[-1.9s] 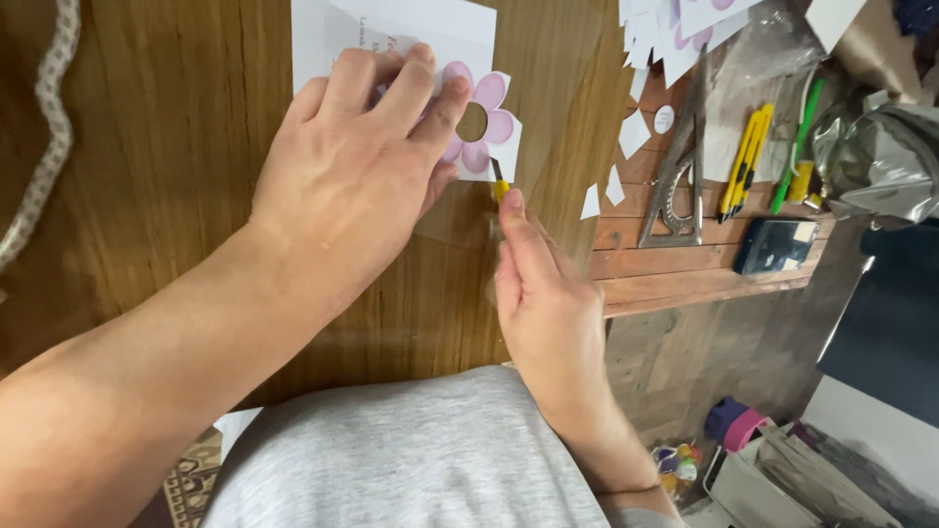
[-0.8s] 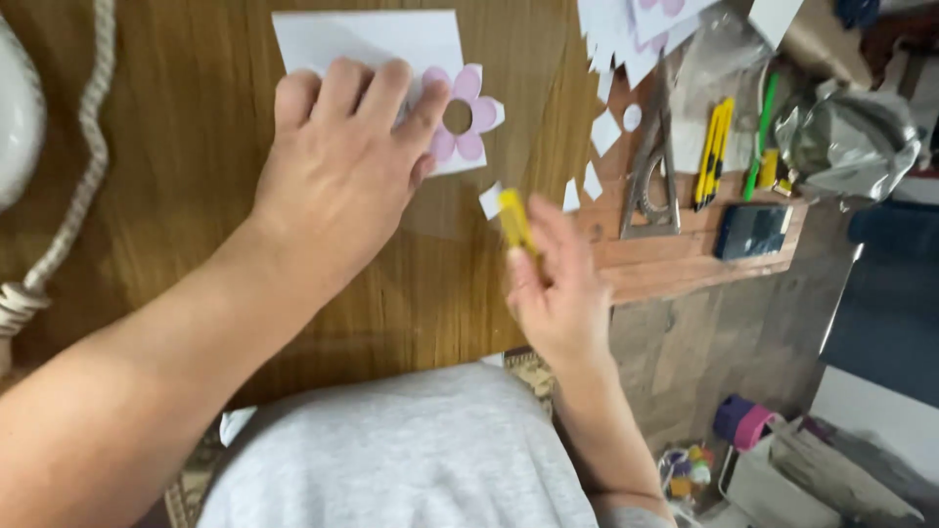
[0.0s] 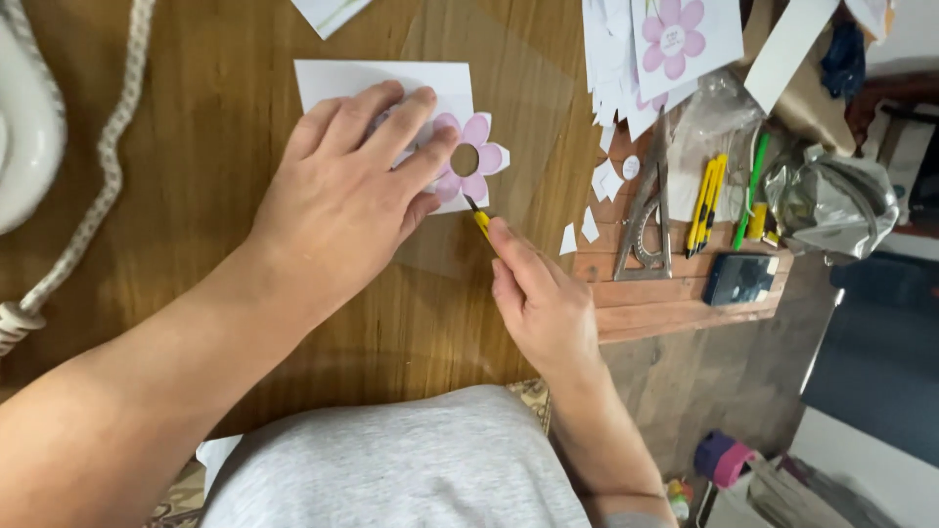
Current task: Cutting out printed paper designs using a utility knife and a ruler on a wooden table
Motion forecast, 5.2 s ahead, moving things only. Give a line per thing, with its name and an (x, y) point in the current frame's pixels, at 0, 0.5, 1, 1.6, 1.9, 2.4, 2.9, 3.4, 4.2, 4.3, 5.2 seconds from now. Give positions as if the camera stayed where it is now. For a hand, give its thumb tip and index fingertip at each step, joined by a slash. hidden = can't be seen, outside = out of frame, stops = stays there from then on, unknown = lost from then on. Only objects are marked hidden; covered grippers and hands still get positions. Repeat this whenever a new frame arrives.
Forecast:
pink flower card: (411, 135) (408, 134) (411, 136) (410, 135) (409, 140) (437, 165) (441, 186) stops
yellow utility knife: (483, 221) (482, 216) (484, 219) (492, 223) (498, 228) (587, 227) (520, 208) (500, 200) stops
left hand: (423, 187)/(444, 132) (419, 184)/(442, 128) (429, 178)/(444, 129) (427, 186)/(442, 132) (432, 190)/(441, 134) (443, 199)/(441, 127) (443, 208)/(453, 147) (449, 210)/(446, 154) (451, 211)/(449, 154) (451, 214)/(448, 154) (447, 221)/(448, 148)
right hand: (504, 261)/(495, 229) (506, 259)/(494, 226) (514, 261)/(494, 226) (526, 261)/(504, 232) (549, 251)/(507, 230) (592, 258)/(597, 227) (532, 236)/(525, 198) (516, 233)/(508, 197) (517, 233)/(507, 199) (514, 234)/(503, 203) (516, 244)/(505, 206)

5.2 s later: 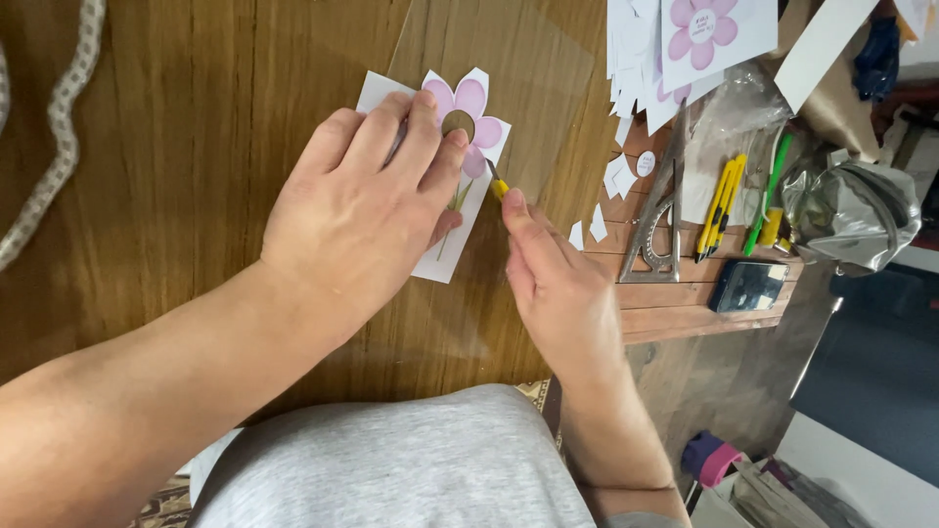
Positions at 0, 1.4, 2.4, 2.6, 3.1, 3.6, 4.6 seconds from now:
pink flower card: (442, 170) (433, 171) (423, 154) stops
yellow utility knife: (502, 191) (524, 206) (488, 221) (484, 219) (481, 217) (478, 218) (499, 231)
small triangular paper scrap: hidden (537, 197) (588, 196) stops
left hand: (447, 212)/(451, 132) (435, 235)/(461, 137) (405, 214)/(442, 148) stops
right hand: (520, 240)/(511, 199) (526, 237)/(551, 195) (524, 244)/(506, 223) (521, 245)/(502, 221) (517, 248)/(498, 221) (518, 249)/(494, 224) (544, 257)/(512, 233)

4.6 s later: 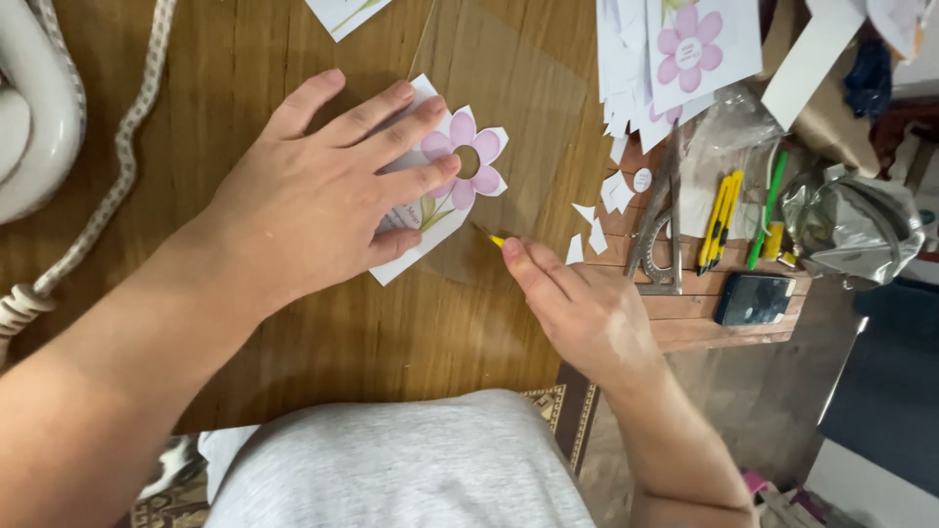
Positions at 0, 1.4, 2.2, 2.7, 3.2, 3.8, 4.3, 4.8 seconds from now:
pink flower card: (431, 176) (423, 190) (414, 166) (404, 159) stops
yellow utility knife: (499, 242) (703, 250) (526, 185) (532, 175) (561, 184) (564, 178) (572, 179) (572, 179)
translucent triangular ruler: (659, 230) (671, 232) (487, 219) (475, 187) (484, 182) stops
left hand: (414, 229)/(446, 162) (416, 247)/(424, 173) (490, 269)/(514, 250) (434, 229)/(484, 214) (426, 232)/(486, 198) stops
right hand: (542, 267)/(511, 244) (651, 269)/(718, 255) (540, 212)/(547, 190) (533, 188)/(541, 167) (546, 176)/(556, 155) (549, 167)/(556, 153) stops

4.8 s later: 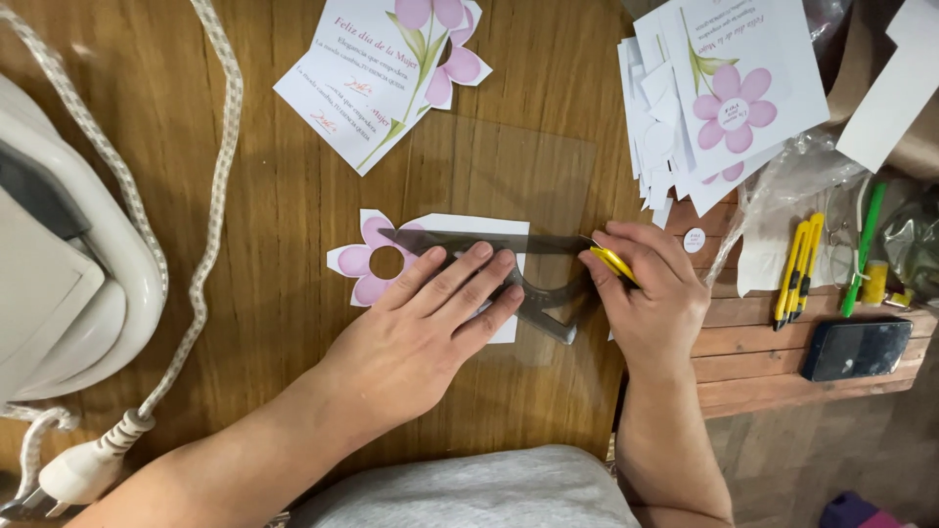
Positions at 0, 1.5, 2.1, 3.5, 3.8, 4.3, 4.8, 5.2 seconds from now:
pink flower card: (434, 267) (428, 271) (427, 271) (438, 285) (442, 294) (450, 304) (432, 296) (465, 296)
yellow utility knife: (612, 263) (486, 240) (459, 237) (623, 249) (583, 262) (696, 288) (730, 322) (723, 325)
translucent triangular ruler: (516, 273) (495, 276) (494, 274) (528, 293) (527, 304) (614, 270) (663, 266) (657, 264)
narrow white paper strip: hidden hidden hidden (621, 182) (643, 208) stops
left hand: (461, 331)/(517, 291) (459, 330)/(515, 290) (465, 338)/(514, 287) (457, 321)/(512, 312) (479, 338)/(481, 337) (397, 327)/(448, 303) (425, 331)/(409, 313) (422, 345)/(452, 314)
right hand: (588, 246)/(599, 235) (531, 239)/(501, 234) (511, 238)/(478, 233) (606, 267)/(616, 212) (553, 351)/(592, 255) (656, 311)/(690, 320) (691, 331)/(720, 340) (685, 338)/(714, 325)

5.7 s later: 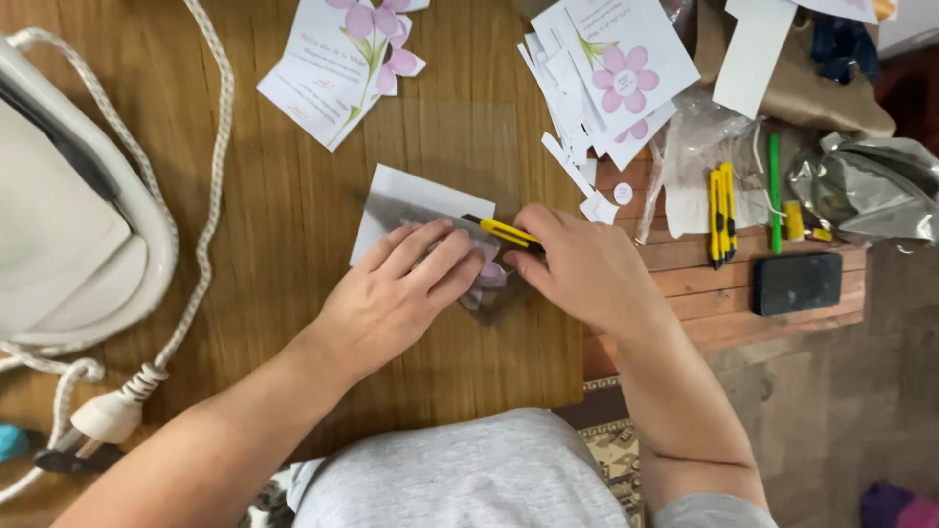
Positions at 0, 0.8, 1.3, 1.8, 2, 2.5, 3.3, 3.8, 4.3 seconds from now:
pink flower card: (425, 232) (438, 219) (439, 218) (440, 213) (439, 211) (440, 212) (439, 212) (436, 217) (432, 219)
yellow utility knife: (508, 233) (551, 282) (551, 287) (549, 287) (550, 285) (550, 287) (551, 285) (555, 288) (547, 278)
translucent triangular ruler: (467, 257) (474, 244) stops
left hand: (453, 268)/(473, 256) (419, 264)/(472, 234) (416, 264)/(475, 231) (422, 255)/(461, 220) (423, 254)/(469, 222) (424, 256)/(467, 221) (426, 259)/(467, 221) (416, 266)/(479, 232) (418, 265)/(475, 238)
right hand: (516, 258)/(524, 230) (539, 262)/(546, 251) (539, 264)/(546, 252) (533, 273)/(544, 250) (535, 268)/(545, 249) (537, 266)/(545, 251) (536, 266)/(545, 250) (537, 271)/(547, 254) (537, 268)/(538, 245)

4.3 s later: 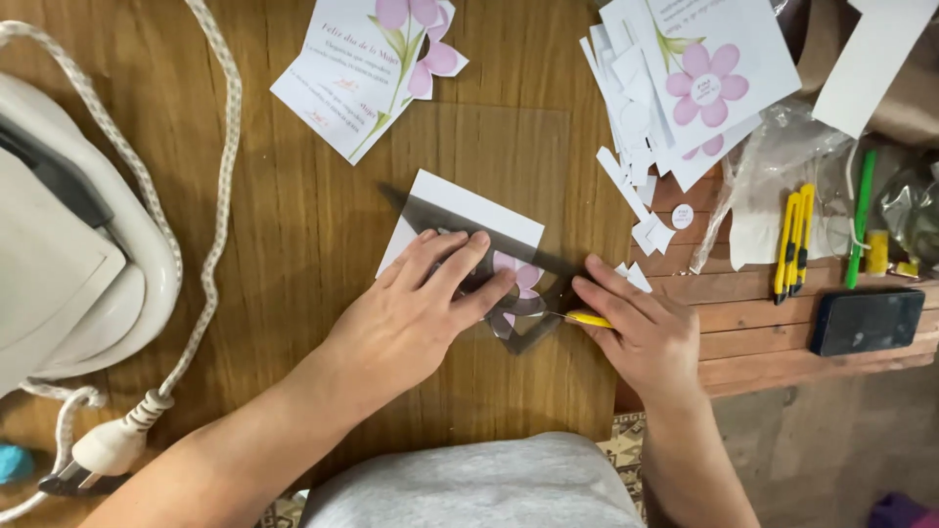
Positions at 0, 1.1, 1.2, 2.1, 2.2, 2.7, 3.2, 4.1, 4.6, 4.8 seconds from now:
pink flower card: (462, 246) (462, 246) (461, 247) (441, 248) (438, 246) (459, 272) (459, 286) (462, 278) (470, 288) (463, 278)
yellow utility knife: (587, 318) (606, 309) (610, 278) (442, 206) (445, 208) (611, 268) (623, 263) (751, 280) (584, 253) (585, 258)
translucent triangular ruler: (502, 271) (499, 271) (500, 272) (491, 277) (489, 275) (504, 273) (505, 288) (665, 248) (511, 286) (507, 278)
left hand: (443, 296)/(510, 273) (447, 302)/(513, 269) (446, 300)/(518, 272) (486, 379)/(519, 304) (487, 375)/(521, 304) (488, 379)/(520, 300) (471, 332)/(514, 312) (479, 356)/(471, 312) (484, 330)/(508, 317) (469, 340)/(504, 297)
right hand: (576, 305)/(580, 280) (577, 317)/(594, 274) (590, 291)/(613, 237) (500, 248)/(455, 204) (508, 253)/(461, 205) (660, 281)/(627, 271) (603, 288)/(629, 237) (714, 300)/(726, 288) (594, 277)/(608, 260) (589, 271)/(597, 258)

